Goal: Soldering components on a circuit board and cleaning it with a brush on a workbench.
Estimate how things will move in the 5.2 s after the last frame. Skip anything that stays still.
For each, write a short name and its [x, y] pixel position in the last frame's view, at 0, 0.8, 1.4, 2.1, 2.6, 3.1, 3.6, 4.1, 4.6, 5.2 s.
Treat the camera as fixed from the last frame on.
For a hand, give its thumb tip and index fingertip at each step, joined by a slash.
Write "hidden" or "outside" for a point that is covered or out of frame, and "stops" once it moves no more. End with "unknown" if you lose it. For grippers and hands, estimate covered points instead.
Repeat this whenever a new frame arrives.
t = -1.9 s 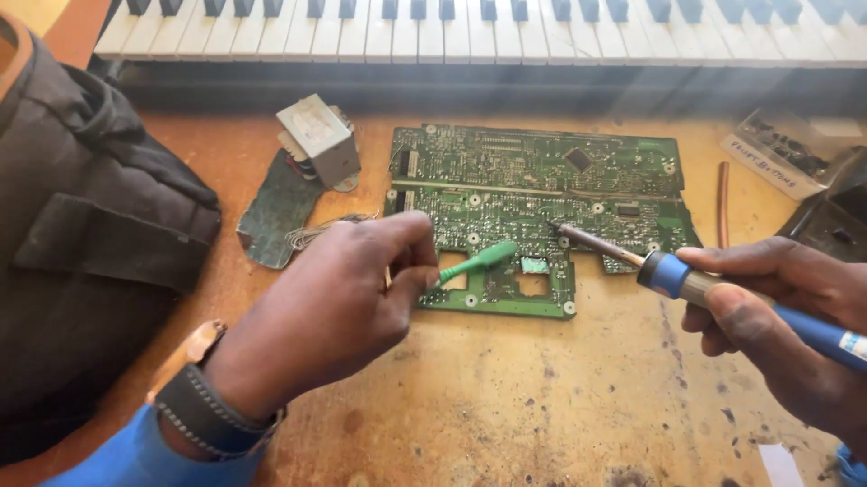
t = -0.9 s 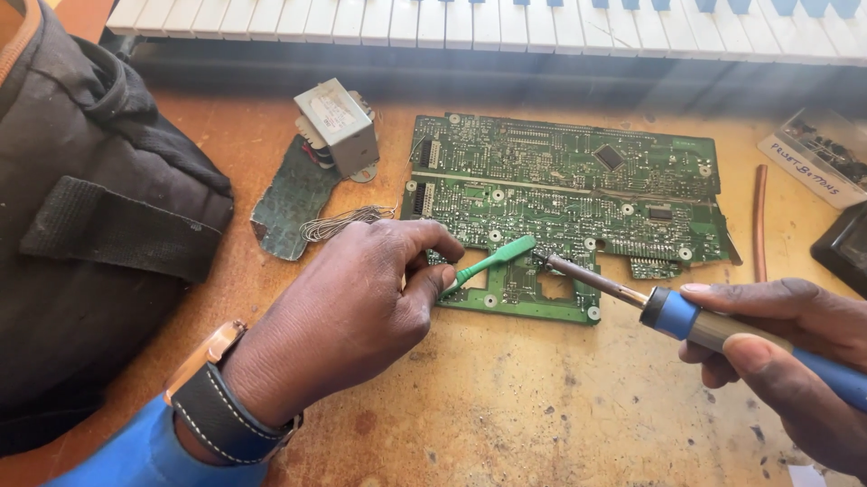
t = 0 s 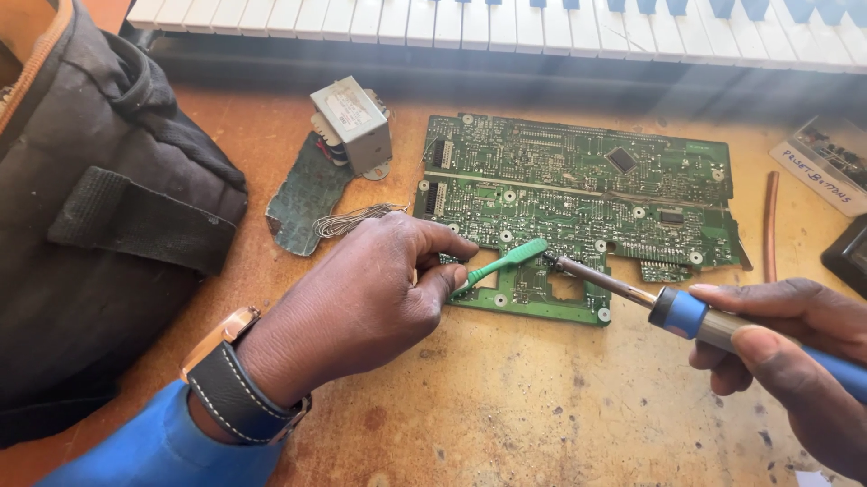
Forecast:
green toothbrush: [478, 275] [490, 269] [474, 294] [479, 291] [510, 279] [502, 300] [473, 281] [473, 283] [493, 280] [482, 308]
blue and grey soldering iron: [710, 326] [735, 313] [739, 313] [734, 312] [731, 317] [749, 307] [744, 315] [724, 321] [708, 347] [740, 330]
left hand: [461, 275]/[478, 273] [467, 281]/[462, 295] [446, 292]/[435, 312] [449, 291]/[440, 301] [472, 285]/[479, 291] [466, 303]/[466, 309] [440, 286]/[451, 294] [443, 287]/[439, 295] [451, 287]/[464, 297] [454, 305]/[454, 326]
right hand: [750, 335]/[702, 295] [776, 315]/[730, 286] [783, 314]/[729, 283] [778, 311]/[724, 280] [767, 318]/[720, 287] [786, 303]/[738, 278] [790, 320]/[735, 285] [759, 326]/[713, 292] [733, 371]/[695, 315] [782, 335]/[731, 300]

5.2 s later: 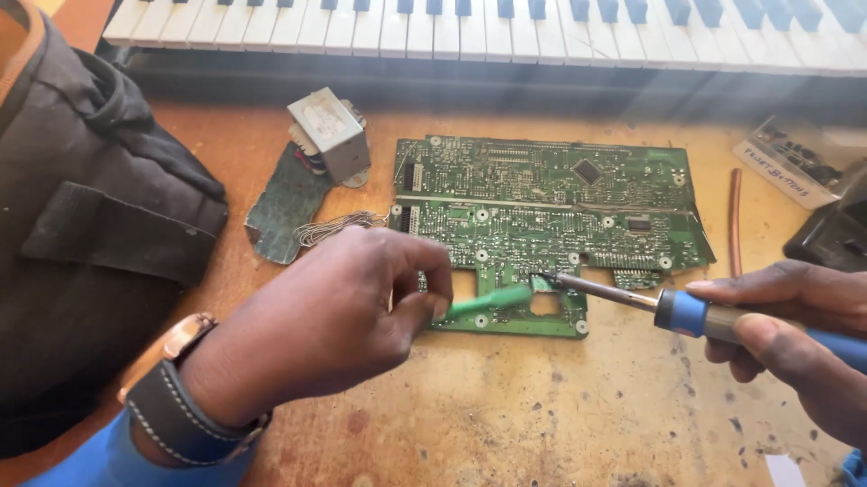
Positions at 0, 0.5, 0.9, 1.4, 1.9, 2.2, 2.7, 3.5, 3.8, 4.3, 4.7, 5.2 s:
green toothbrush: [461, 307] [446, 209] [458, 214] [462, 215] [462, 214] [464, 212] [464, 215] [466, 215] [464, 215] [466, 217] [472, 225] [476, 283]
blue and grey soldering iron: [711, 321] [721, 336] [707, 345] [705, 340] [746, 339] [724, 345] [709, 323] [722, 321] [733, 318] [741, 323] [729, 320] [725, 317]
left hand: [433, 306]/[434, 326] [480, 266]/[440, 263] [490, 298]/[439, 251] [486, 297]/[447, 244] [489, 297]/[442, 247] [489, 296]/[442, 249] [489, 299]/[441, 247] [491, 299]/[439, 248] [490, 299]/[440, 248] [491, 299]/[442, 245] [489, 294]/[445, 267] [456, 287]/[443, 291]
right hand: [749, 324]/[702, 292] [764, 346]/[711, 305] [742, 353]/[692, 316] [739, 348]/[693, 311] [794, 338]/[737, 301] [770, 352]/[715, 319] [758, 328]/[713, 290] [769, 317]/[710, 290] [781, 316]/[719, 288] [785, 321]/[723, 292] [773, 318]/[713, 290] [767, 308]/[714, 286]

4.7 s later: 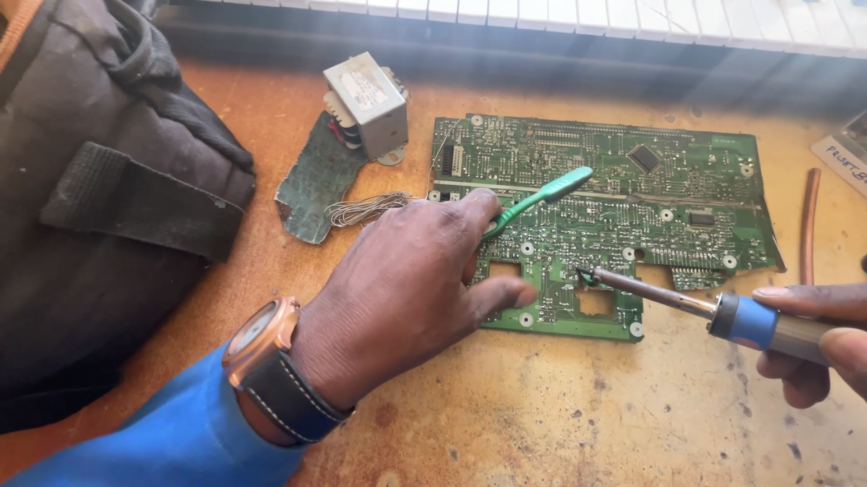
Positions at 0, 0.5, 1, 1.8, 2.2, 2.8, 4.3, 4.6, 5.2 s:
green toothbrush: [512, 212] [514, 276] [511, 265] [505, 302] [505, 303] [501, 304] [492, 306] stops
blue and grey soldering iron: [779, 331] [778, 328] [785, 321] [777, 314] [774, 292] [777, 280] [786, 275] [784, 271] [791, 276]
left hand: [526, 289]/[479, 257] [492, 280]/[478, 283] [497, 275]/[466, 289] [475, 286]/[516, 252] [476, 288]/[513, 251] [474, 290]/[513, 258] [469, 294]/[508, 262] stops
right hand: [833, 333]/[762, 298] [831, 323]/[766, 294] [846, 311]/[777, 284] [834, 309]/[764, 278] [824, 285]/[756, 264] [820, 272]/[754, 256] [828, 254]/[758, 248] stops

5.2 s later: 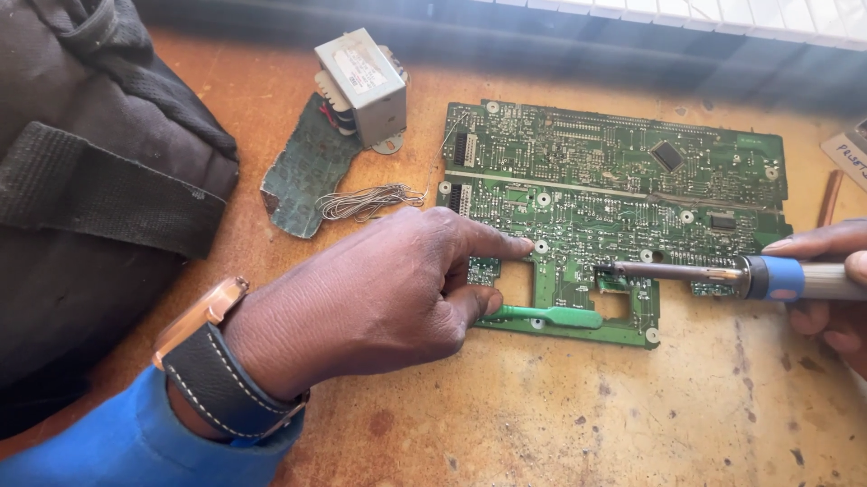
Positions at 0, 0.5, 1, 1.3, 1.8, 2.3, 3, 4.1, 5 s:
green circuit board: [612, 212] [615, 213] [618, 223] [618, 223] [618, 223] [618, 223] [634, 227] [627, 228] [745, 186]
green toothbrush: [515, 313] [520, 313] [527, 282] [546, 292] [550, 310] [559, 288] [557, 122] [549, 101] hidden
blue and grey soldering iron: [807, 280] [803, 287] [801, 282] [803, 298] [831, 307] outside outside outside outside
left hand: [487, 295]/[529, 254] [489, 295]/[531, 257] [503, 271]/[517, 260] [514, 291]/[508, 294] [507, 300]/[504, 328] [517, 285]/[507, 304] [480, 170]/[541, 117] [571, 421]/[650, 237] [727, 257]/[633, 286]
right hand: [851, 256]/[775, 253] [844, 278]/[780, 262] [841, 272]/[776, 254] [847, 293]/[776, 265] outside/[793, 271] outside/[848, 272] outside outside outside

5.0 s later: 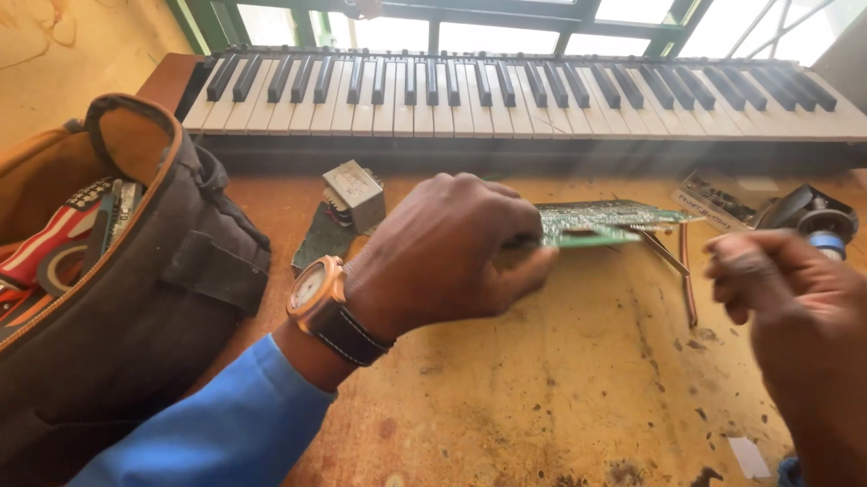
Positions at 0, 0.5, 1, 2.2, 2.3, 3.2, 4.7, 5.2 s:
green circuit board: [576, 223] [580, 184] [571, 170] [568, 169] [570, 170] [591, 174] [589, 169] [588, 168]
metal tweezers: [661, 250] [641, 222] [651, 217] [606, 178] [604, 178] [629, 222] [652, 191] [652, 186]
left hand: [550, 255]/[508, 278] [546, 157]/[493, 191] [538, 119]/[470, 158] [543, 143]/[485, 182] [544, 143]/[486, 180] [552, 153]/[516, 197] [557, 148]/[497, 184] [554, 153]/[491, 186]
right hand: [728, 245]/[710, 260] [643, 236]/[659, 229] [681, 222]/[662, 219] [622, 187]/[648, 214] [620, 178]/[641, 211] [587, 205]/[603, 251] [642, 190]/[666, 181] [614, 177]/[625, 182]

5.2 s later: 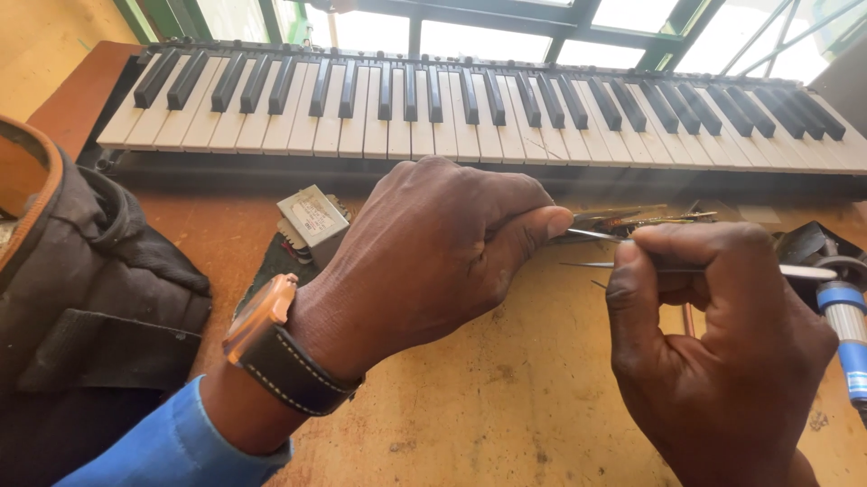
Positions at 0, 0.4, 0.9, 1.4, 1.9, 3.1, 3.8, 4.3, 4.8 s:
green circuit board: [596, 219] [579, 228] [599, 227] [603, 236] [548, 261] [501, 312] [497, 314] [486, 316] [501, 313]
metal tweezers: [684, 262] [645, 256] [682, 264] [825, 245] [703, 260] [644, 418] [631, 406] [636, 404] [664, 363]
left hand: [562, 214]/[481, 252] [564, 222]/[483, 258] [569, 223]/[492, 256] [571, 237]/[532, 262] [534, 358]/[507, 372] [465, 377]/[480, 348] [469, 386]/[472, 372] [480, 372]/[498, 362] [483, 373]/[497, 353]
right hand: [632, 241]/[646, 249] [612, 233]/[615, 252] [622, 245]/[637, 255] [681, 239]/[724, 311] [592, 272]/[601, 265] [560, 422]/[538, 373] [560, 423]/[533, 379] [564, 431]/[533, 386] [579, 407]/[560, 359]

